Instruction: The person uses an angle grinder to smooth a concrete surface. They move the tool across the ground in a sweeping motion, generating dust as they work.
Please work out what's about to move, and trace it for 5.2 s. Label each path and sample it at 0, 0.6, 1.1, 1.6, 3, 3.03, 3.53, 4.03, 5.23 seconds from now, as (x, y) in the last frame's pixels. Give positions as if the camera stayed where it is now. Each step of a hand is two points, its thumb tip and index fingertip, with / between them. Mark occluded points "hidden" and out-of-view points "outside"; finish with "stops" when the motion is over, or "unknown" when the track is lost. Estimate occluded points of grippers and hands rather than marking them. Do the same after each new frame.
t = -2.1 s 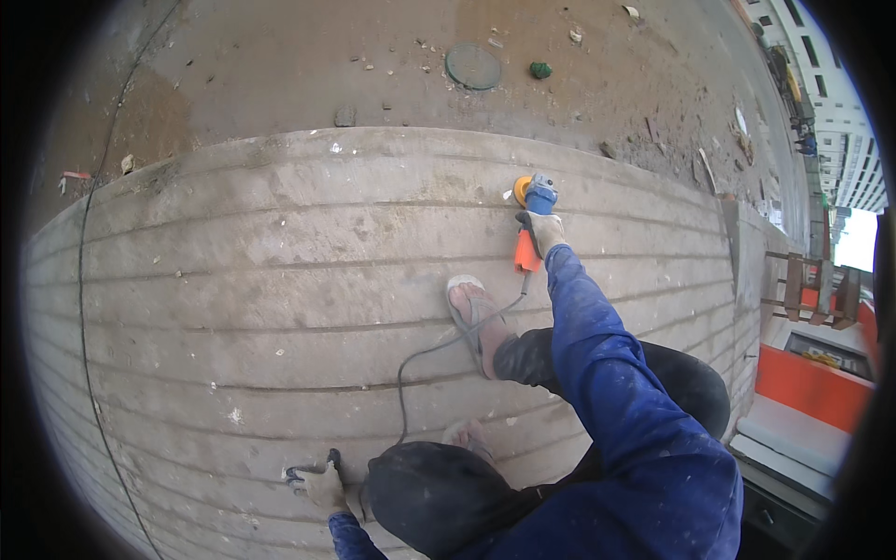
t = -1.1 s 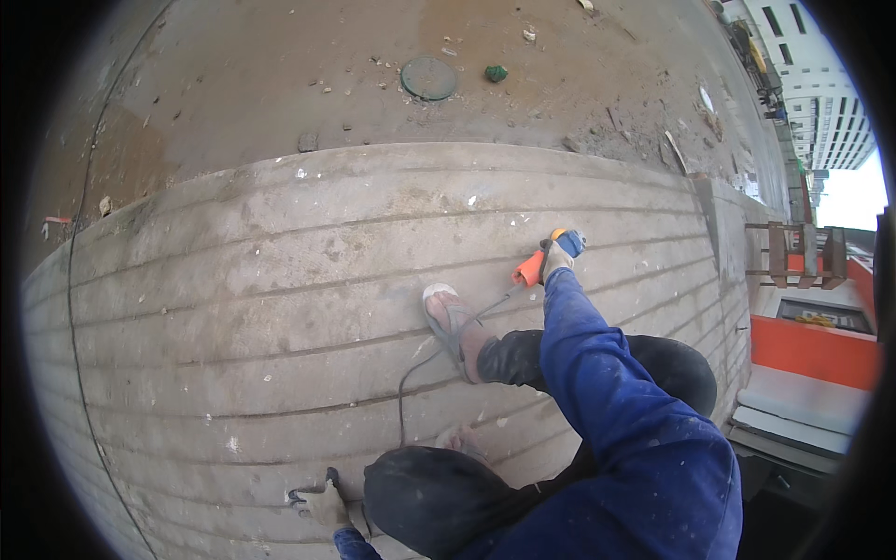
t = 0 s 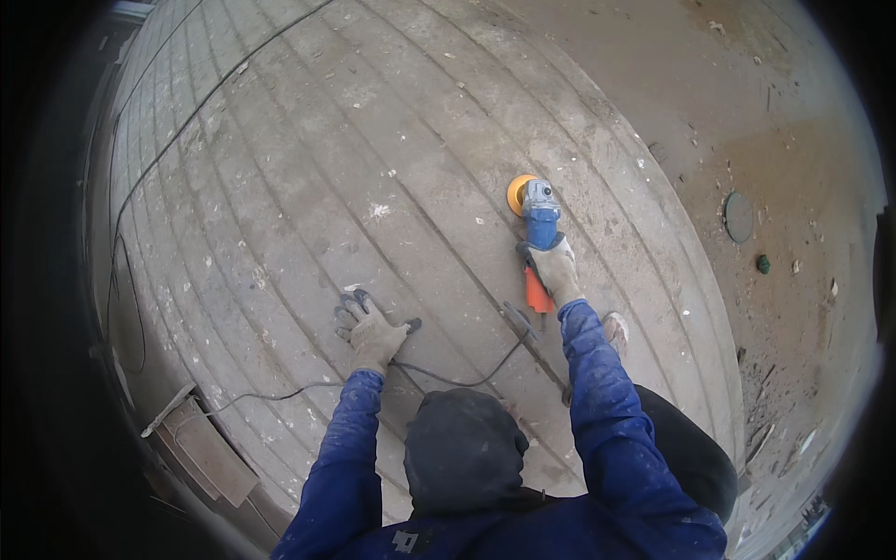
blue and orange corded angle grinder: (540, 234) (532, 269) (563, 292) (652, 203) (479, 395) (434, 418) (149, 427) (259, 390) (237, 317)
left hand: (412, 324)/(354, 293) (419, 367)/(377, 338) (417, 366)/(375, 334) (532, 288)/(515, 230) (548, 449)/(477, 388) (526, 479)/(443, 421) (191, 426)/(166, 413) (280, 398)/(268, 397) (257, 326)/(244, 324)
right hand: (524, 245)/(542, 244) (519, 282)/(538, 276) (546, 303)/(557, 307) (607, 221)/(646, 217) (526, 431)/(460, 329) (506, 439)/(429, 340) (465, 384)/(461, 375) (471, 397)/(478, 388) (509, 343)/(524, 326)

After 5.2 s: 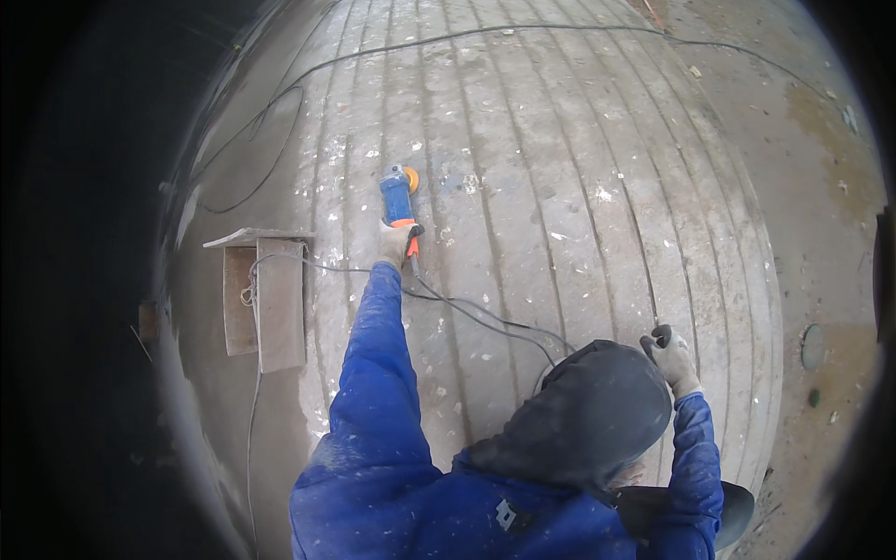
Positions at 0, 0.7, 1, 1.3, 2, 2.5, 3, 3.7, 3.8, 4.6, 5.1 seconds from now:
blue and orange corded angle grinder: (399, 206) (383, 201) (362, 196) (371, 190) (431, 197) (455, 202) (368, 211) (439, 181) (441, 196) (541, 211) (437, 155)
left hand: (415, 224)/(398, 217) (385, 218)/(376, 220) (388, 215)/(377, 211) (409, 211)/(393, 205) (446, 223)/(427, 212) (467, 231)/(445, 216) (394, 225)/(388, 227) (457, 209)/(434, 200) (456, 221)/(435, 209) (536, 246)/(515, 215) (463, 176)/(450, 182)
right hand: (645, 341)/(657, 336) (695, 324)/(706, 319) (691, 316)/(699, 312) (681, 331)/(691, 326) (695, 334)/(707, 326) (694, 328)/(706, 319) (701, 347)/(713, 336) (717, 353)/(729, 342) (715, 352)/(728, 340) (693, 333)/(707, 323) (722, 349)/(735, 340)

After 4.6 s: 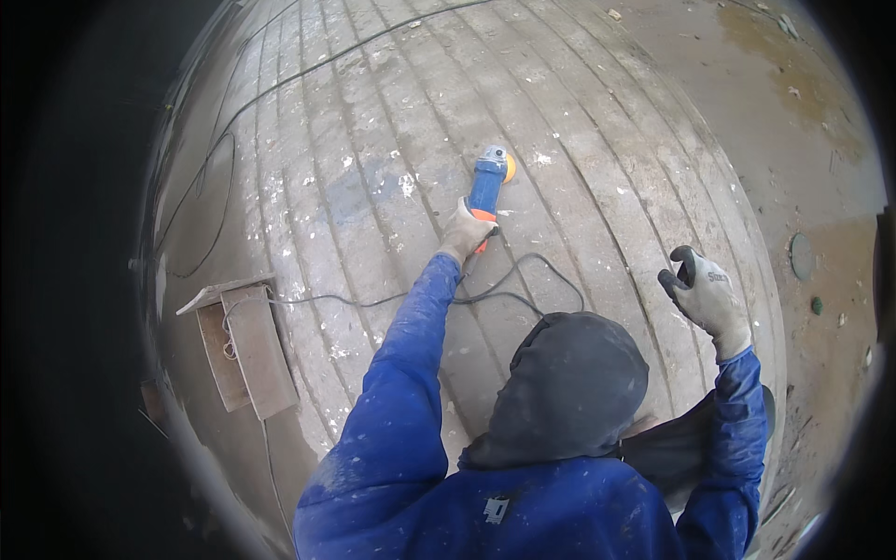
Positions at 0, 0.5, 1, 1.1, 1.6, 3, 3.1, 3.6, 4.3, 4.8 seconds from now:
blue and orange corded angle grinder: (486, 193) (376, 165) (499, 202) (490, 194) (509, 169) (535, 178) (521, 170) (524, 148) (518, 171) (506, 171)
left hand: (490, 229)/(463, 204) (405, 179)/(395, 188) (502, 235)/(480, 211) (499, 226)/(477, 204) (513, 203)/(486, 178) (541, 209)/(507, 181) (536, 204)/(503, 178) (530, 178)/(499, 160) (527, 205)/(499, 182) (511, 204)/(480, 180)
right hand: (667, 277)/(680, 263) (701, 286)/(714, 273) (675, 265)/(690, 251) (677, 269)/(691, 256) (676, 266)/(690, 254) (703, 282)/(716, 270) (698, 280)/(712, 268) (712, 296)/(726, 283) (674, 268)/(686, 253) (681, 274)/(695, 256)

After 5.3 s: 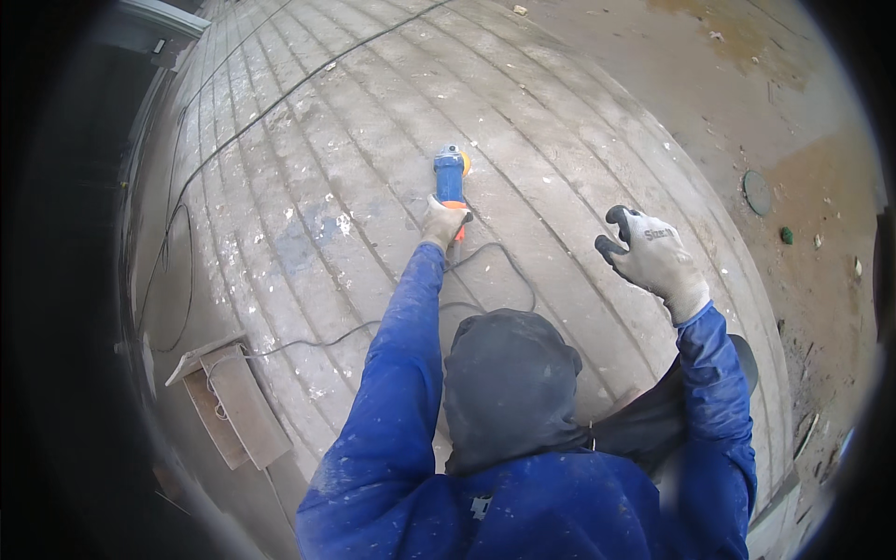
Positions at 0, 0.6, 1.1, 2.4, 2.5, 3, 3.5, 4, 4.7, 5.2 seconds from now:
blue and orange corded angle grinder: (449, 186) (443, 167) (429, 142) (420, 136) (407, 132) (428, 138) (445, 116) (536, 114) (505, 93) (500, 87)
left hand: (465, 219)/(434, 202) (461, 194)/(425, 182) (444, 166)/(419, 158) (431, 158)/(407, 152) (429, 153)/(405, 150) (436, 158)/(410, 151) (461, 137)/(432, 129) (536, 139)/(514, 120) (510, 114)/(486, 103) (512, 110)/(487, 100)
right hand: (604, 243)/(618, 222) (620, 246)/(633, 228) (643, 233)/(657, 217) (587, 156)/(598, 130) (597, 156)/(608, 129) (580, 152)/(589, 125) (563, 187)/(568, 150) (580, 180)/(586, 144) (612, 168)/(603, 127) (613, 149)/(602, 110)

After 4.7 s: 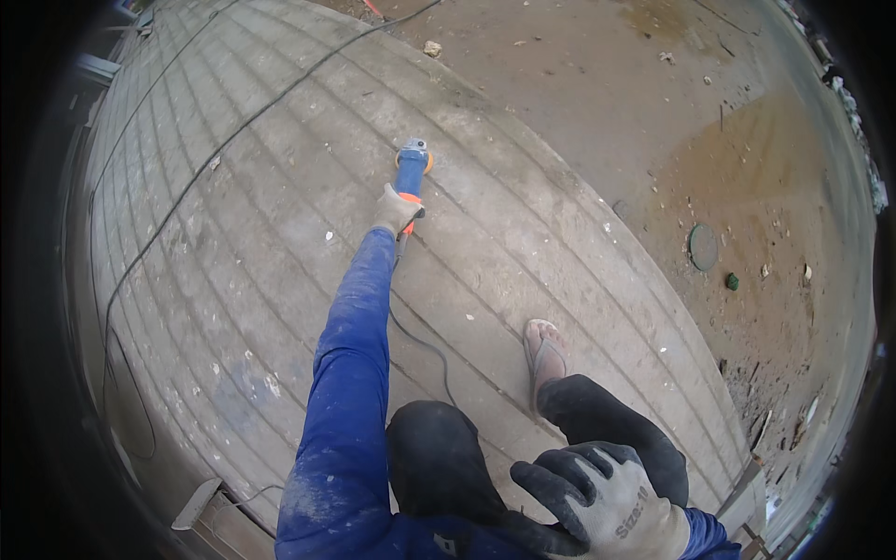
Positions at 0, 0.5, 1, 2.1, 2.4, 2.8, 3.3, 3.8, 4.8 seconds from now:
blue and orange corded angle grinder: (409, 179) (403, 172) (479, 195) (507, 173) (558, 198) (495, 148) (545, 176) (506, 192) (468, 222)
left hand: (417, 209)/(388, 192) (419, 204)/(389, 188) (485, 229)/(460, 201) (515, 204)/(490, 180) (551, 228)/(532, 198) (501, 177)/(476, 158) (542, 207)/(522, 178) (506, 228)/(484, 200) (470, 259)/(446, 231)
right hand: (528, 523)/(527, 479) (530, 523)/(528, 475) (523, 528)/(521, 482) (579, 501)/(575, 434) (578, 495)/(574, 427) (603, 490)/(588, 422) (602, 468)/(597, 410) (578, 499)/(583, 433) (507, 522)/(509, 477)

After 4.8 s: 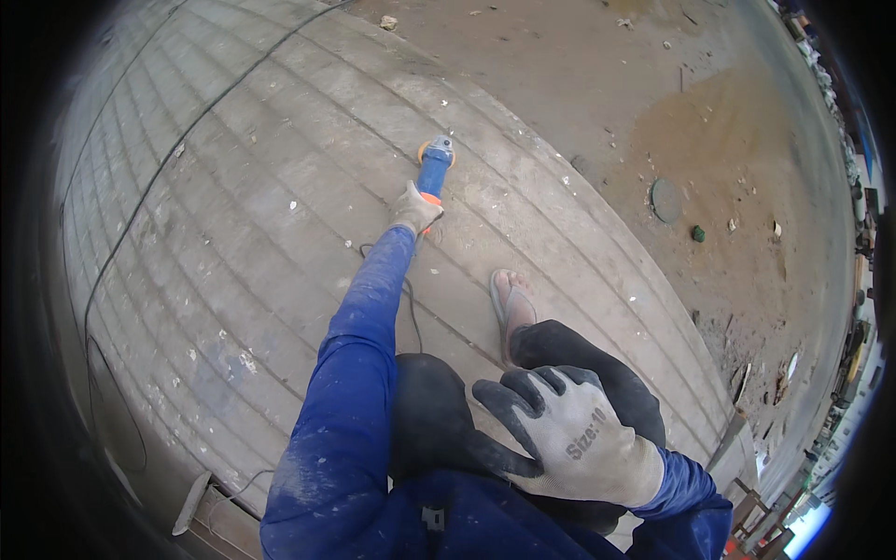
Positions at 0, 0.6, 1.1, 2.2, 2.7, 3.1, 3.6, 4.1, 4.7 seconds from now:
blue and orange corded angle grinder: (433, 178) (397, 215) (381, 206) (427, 267) (568, 327) (610, 229) (666, 142) (289, 211) (158, 312)
left hand: (436, 213)/(411, 189) (400, 252)/(377, 229) (390, 239)/(364, 218) (453, 319)/(412, 296) (621, 406)/(538, 370) (712, 399)/(633, 371) (421, 529)/(407, 512) outside/(408, 545) (133, 482)/(142, 465)
right hand: (491, 450)/(487, 396) (465, 450)/(458, 400) (459, 450)/(459, 405) (472, 321)/(484, 324) (555, 291)/(531, 320) (573, 176)/(564, 209) (588, 48)/(578, 70) (239, 165)/(280, 206) (146, 328)/(170, 316)

